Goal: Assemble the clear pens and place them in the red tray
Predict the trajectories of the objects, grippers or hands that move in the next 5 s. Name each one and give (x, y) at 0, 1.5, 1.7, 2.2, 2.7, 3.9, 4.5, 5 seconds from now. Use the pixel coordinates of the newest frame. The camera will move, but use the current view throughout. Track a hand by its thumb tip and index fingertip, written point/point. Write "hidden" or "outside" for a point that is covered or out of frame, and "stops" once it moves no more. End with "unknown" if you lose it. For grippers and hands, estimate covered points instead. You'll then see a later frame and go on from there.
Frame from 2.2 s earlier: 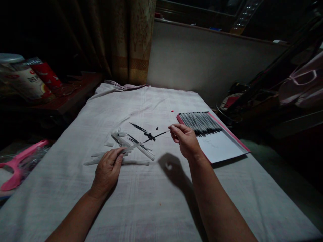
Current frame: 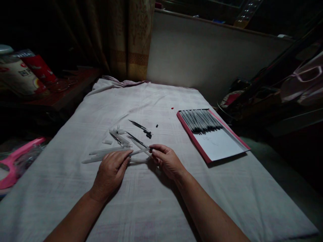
clear pen barrel: (137, 152) (139, 155) (139, 154) (139, 155) (139, 155) (156, 141) (158, 139) (148, 148)
clear pen cap: hidden hidden hidden hidden hidden (107, 142) (121, 133) (130, 145)
left hand: (129, 159)/(132, 152) (130, 160)/(134, 154) (130, 160)/(134, 154) (130, 160)/(134, 154) (130, 160)/(134, 155) (109, 142)/(110, 140) (118, 137)/(117, 133) (130, 142)/(128, 144)
right hand: (150, 151)/(150, 148) (152, 153)/(152, 156) (152, 155)/(151, 154) (152, 154)/(151, 154) (153, 154)/(151, 155) (164, 145)/(160, 145) (165, 145)/(160, 142) (158, 152)/(153, 153)

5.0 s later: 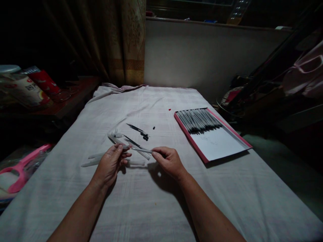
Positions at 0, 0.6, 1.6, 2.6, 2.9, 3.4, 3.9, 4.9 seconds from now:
clear pen cap: (126, 147) (133, 157) (133, 152) hidden hidden hidden hidden hidden
clear pen barrel: (141, 153) (141, 153) (141, 153) (141, 153) (141, 153) (141, 153) (134, 150) (130, 151)
left hand: (125, 144)/(124, 146) (136, 156)/(134, 163) (134, 153)/(134, 160) (131, 152)/(131, 153) (131, 152)/(131, 152) (123, 147)/(124, 148) (108, 141)/(108, 143) (127, 154)/(130, 151)
right hand: (153, 153)/(149, 154) (155, 155)/(153, 159) (160, 151)/(158, 154) (203, 119)/(203, 119) (187, 117)/(185, 117) (144, 131)/(144, 132) (140, 153)/(142, 152) (138, 141)/(138, 147)

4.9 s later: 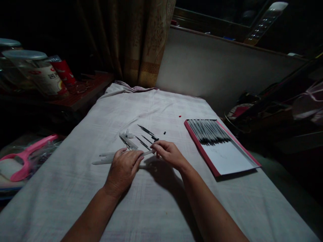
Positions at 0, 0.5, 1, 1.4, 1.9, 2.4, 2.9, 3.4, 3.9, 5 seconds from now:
clear pen barrel: (143, 154) (139, 147) (137, 146) (138, 146) (138, 147) (141, 147) (143, 147) (148, 152) (151, 153) (152, 155)
black ink refill: (148, 141) (148, 141) (153, 145) (173, 133) (166, 140) hidden hidden hidden hidden hidden
small black end plug: (165, 133) (165, 133) (165, 133) (165, 133) (165, 133) (165, 133) (166, 133) (169, 153) (165, 152) (163, 154)
left hand: (141, 157)/(143, 153) (134, 152)/(137, 148) (132, 150)/(135, 146) (132, 150)/(135, 146) (133, 151)/(135, 147) (136, 152)/(138, 147) (138, 153)/(140, 148) (142, 157)/(145, 152) (145, 158)/(147, 153) (144, 160)/(147, 154)
right hand: (153, 144)/(151, 150) (160, 147)/(160, 147) (165, 145)/(163, 146) (185, 131)/(182, 132) (176, 136)/(174, 136) (168, 140)/(162, 133) (166, 135)/(165, 134) (170, 154)/(170, 149) (165, 152)/(166, 150) (164, 156)/(162, 156)

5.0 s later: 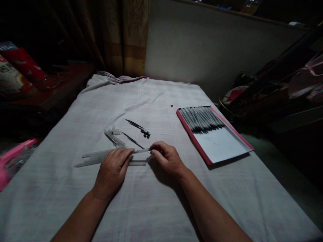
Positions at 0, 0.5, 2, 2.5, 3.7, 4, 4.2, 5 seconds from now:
clear pen barrel: (139, 151) (139, 151) (141, 153) (141, 153) (163, 132) (162, 135) (160, 137) (148, 151)
clear pen cap: hidden hidden hidden hidden hidden (108, 130) (109, 131) (132, 152)
left hand: (131, 157)/(134, 150) (131, 157)/(134, 151) (132, 158)/(136, 151) (133, 158)/(136, 152) (105, 137)/(106, 134) (110, 133)/(111, 130) (109, 133)/(108, 132) (137, 153)/(134, 150)
right hand: (152, 151)/(150, 151) (152, 152)/(151, 152) (153, 152)/(152, 156) (153, 151)/(152, 156) (168, 140)/(166, 138) (168, 141)/(162, 138) (167, 143)/(162, 140) (159, 153)/(155, 152)

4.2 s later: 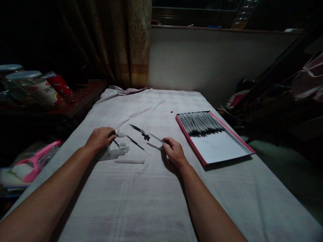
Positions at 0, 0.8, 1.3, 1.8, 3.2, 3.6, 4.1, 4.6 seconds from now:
clear pen barrel: (158, 139) (146, 150) (144, 155) (143, 154) hidden hidden hidden hidden
clear pen cap: (116, 134) (132, 150) (135, 155) (135, 154) hidden hidden hidden hidden
left hand: (115, 136)/(115, 135) (136, 151)/(135, 149) (138, 157)/(137, 156) (137, 154)/(136, 155) (133, 148)/(134, 146) (134, 148)/(134, 146) (116, 140)/(117, 142) (83, 132)/(92, 142)
right hand: (164, 144)/(160, 142) (156, 152)/(153, 151) (151, 157)/(150, 160) (149, 156)/(147, 162) (184, 121)/(189, 115) (186, 120)/(191, 115) (170, 123)/(168, 123) (126, 141)/(128, 142)

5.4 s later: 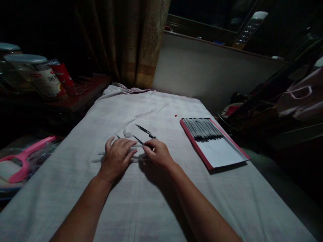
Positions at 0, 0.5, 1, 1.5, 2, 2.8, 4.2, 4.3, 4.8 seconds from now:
clear pen barrel: (135, 145) (139, 145) (138, 143) (139, 144) (137, 142) (142, 146) (148, 149) stops
black ink refill: (141, 143) (144, 145) (164, 140) (159, 136) hidden hidden hidden hidden hidden
left hand: (134, 149)/(136, 145) (135, 148)/(135, 147) (133, 147)/(134, 145) (133, 148)/(133, 145) (132, 146)/(133, 144) (137, 150)/(137, 147) (140, 153)/(141, 150) stops
right hand: (143, 146)/(141, 148) (157, 153)/(156, 154) (172, 134)/(170, 135) (173, 127)/(171, 130) (160, 140)/(155, 136) (158, 145)/(155, 145) (156, 151)/(154, 149) stops

